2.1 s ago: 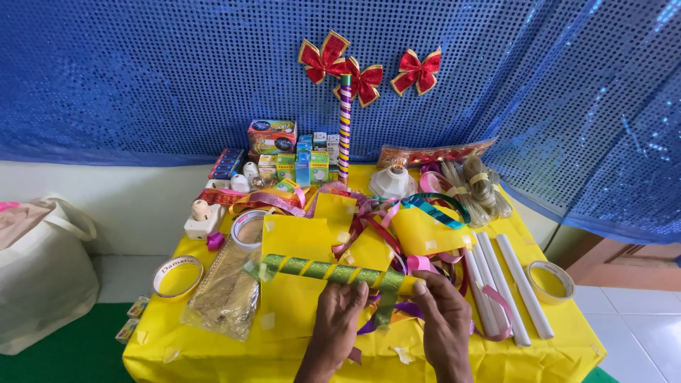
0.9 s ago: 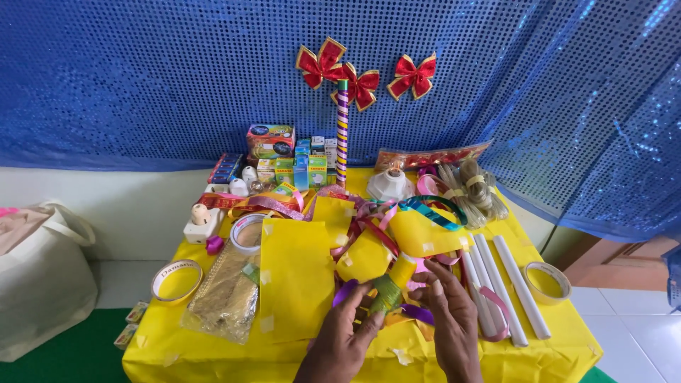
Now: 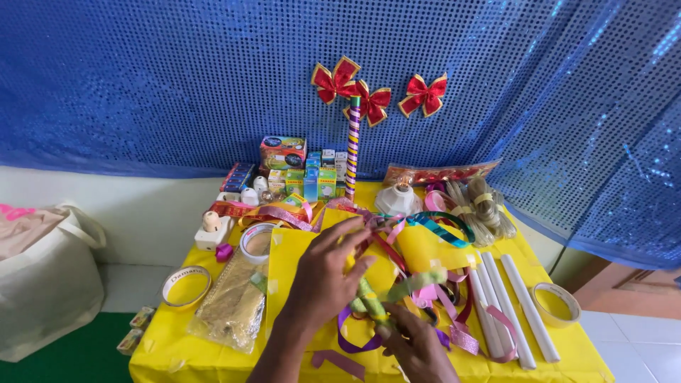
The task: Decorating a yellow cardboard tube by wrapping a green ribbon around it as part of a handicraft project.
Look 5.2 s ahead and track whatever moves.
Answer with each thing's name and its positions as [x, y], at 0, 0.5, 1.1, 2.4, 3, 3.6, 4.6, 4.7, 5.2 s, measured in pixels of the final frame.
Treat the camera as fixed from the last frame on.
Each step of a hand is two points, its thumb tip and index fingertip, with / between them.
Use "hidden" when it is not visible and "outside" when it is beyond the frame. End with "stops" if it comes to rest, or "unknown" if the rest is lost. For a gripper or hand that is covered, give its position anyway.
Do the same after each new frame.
yellow cardboard tube: [364, 290] [361, 277] [358, 283] [366, 288] [347, 286] [333, 281] [336, 288] [334, 284] [328, 293]
green glitter ribbon: [381, 301] [375, 305] [383, 293] [384, 293] [390, 303] [398, 294] [393, 318] [395, 311] [414, 313]
left hand: [371, 259]/[369, 228] [363, 286]/[365, 280] [355, 290]/[349, 268] [355, 302]/[346, 283] [329, 294]/[325, 275] [305, 284]/[303, 268] [307, 285]/[306, 265] [309, 287]/[305, 268] [310, 292]/[308, 269]
right hand: [376, 326]/[372, 307] [380, 324]/[382, 296] [363, 336]/[362, 315] [373, 315]/[377, 333] [406, 312]/[395, 322] [437, 291]/[444, 269] [417, 294]/[426, 275] [413, 303]/[405, 279] [434, 312]/[409, 302]

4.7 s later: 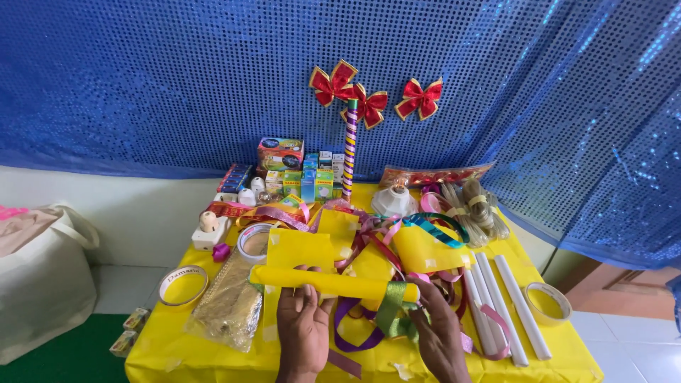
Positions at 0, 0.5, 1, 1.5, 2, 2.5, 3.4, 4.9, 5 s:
yellow cardboard tube: [334, 284] [328, 293] [328, 282] [324, 282] [320, 283] [320, 287] [316, 289] [294, 287] [296, 287]
green glitter ribbon: [394, 311] [413, 311] [401, 315] [392, 306] [389, 307] [395, 309] [392, 318] stops
left hand: [310, 288]/[305, 269] [310, 292]/[309, 269] [303, 285]/[296, 269] [303, 287]/[292, 272] [297, 286]/[286, 270] [301, 288]/[288, 274] [304, 291]/[289, 278] [279, 287]/[270, 285] [282, 289]/[267, 284]
right hand: [412, 302]/[403, 279] [432, 310]/[408, 301] [419, 294]/[403, 288] [399, 308]/[390, 318] [396, 309]/[385, 315] [411, 300]/[403, 295] [402, 312]/[402, 308] [426, 318]/[439, 306] [436, 315]/[441, 295]

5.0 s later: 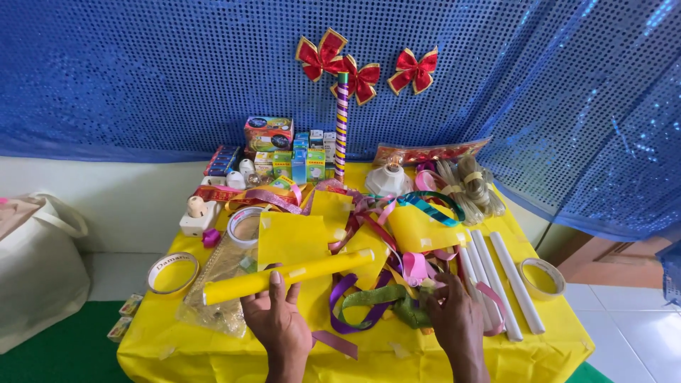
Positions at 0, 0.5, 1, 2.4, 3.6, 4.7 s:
yellow cardboard tube: [288, 273] [306, 270] [315, 271] [341, 268] [363, 295] [351, 308]
green glitter ribbon: [390, 301] [384, 313] [384, 319] [380, 309] [397, 317] [404, 327]
left hand: [273, 276]/[259, 271] [313, 268]/[285, 249] [327, 270]/[304, 256] [356, 276]/[345, 258] [385, 307]/[382, 281] [385, 330]/[400, 282]
right hand: [432, 296]/[438, 276] [427, 280]/[443, 268] [432, 280]/[439, 261] [396, 257]/[398, 242] [409, 277]/[402, 264] [422, 291]/[418, 285]

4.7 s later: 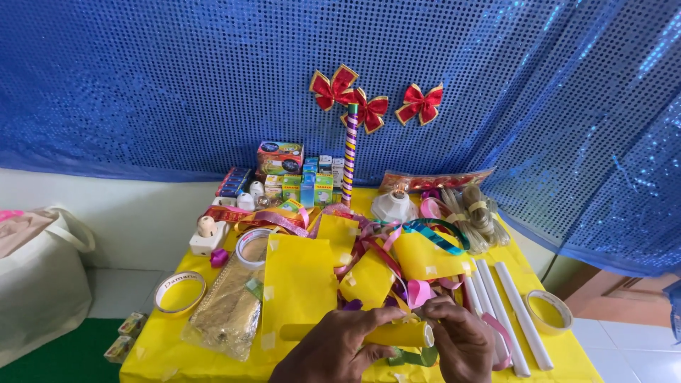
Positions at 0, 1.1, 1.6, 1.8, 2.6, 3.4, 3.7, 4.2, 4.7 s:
yellow cardboard tube: [359, 334] [359, 333] [361, 330] [361, 330] [359, 299] [367, 291] [378, 268] [382, 260] [399, 279]
green glitter ribbon: [411, 355] [406, 358] [404, 358] [405, 358] [403, 334] [397, 333] [396, 298] [408, 255] [396, 223]
left hand: [392, 358]/[408, 309] [387, 349]/[405, 304] [384, 348]/[406, 302] [387, 346]/[406, 304] [386, 295]/[385, 268] [393, 286]/[390, 268] [401, 258]/[378, 239] [408, 245]/[375, 222] [411, 266]/[395, 239]
right hand: [429, 319]/[425, 313] [425, 329]/[429, 311] [424, 328]/[426, 313] [423, 328]/[426, 313] [411, 307]/[418, 297] [400, 302]/[402, 295] [390, 301]/[388, 293] [373, 312]/[374, 286] [396, 318]/[388, 288]

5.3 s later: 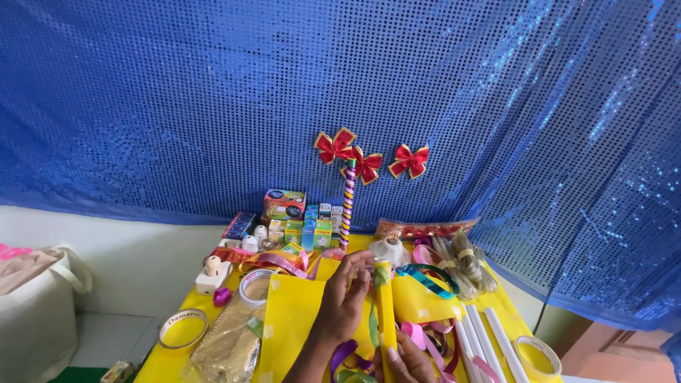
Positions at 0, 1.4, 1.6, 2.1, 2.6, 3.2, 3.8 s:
yellow cardboard tube: [386, 324] [361, 341] [366, 338] [366, 335] [363, 329] [368, 321] [367, 325]
green glitter ribbon: [376, 314] [346, 307] [351, 330] [353, 349] [351, 348] [354, 359] [351, 355]
left hand: [368, 271]/[374, 256] [352, 279]/[357, 291] [334, 269]/[338, 268] [368, 305]/[353, 271] [362, 301]/[351, 289] [343, 297]/[342, 290] [350, 295]/[355, 290]
right hand: [387, 346]/[380, 328] [375, 364]/[353, 359] [379, 362]/[360, 357] [366, 357]/[352, 350] [357, 358]/[375, 335] [376, 351]/[383, 318] [376, 361]/[380, 331]

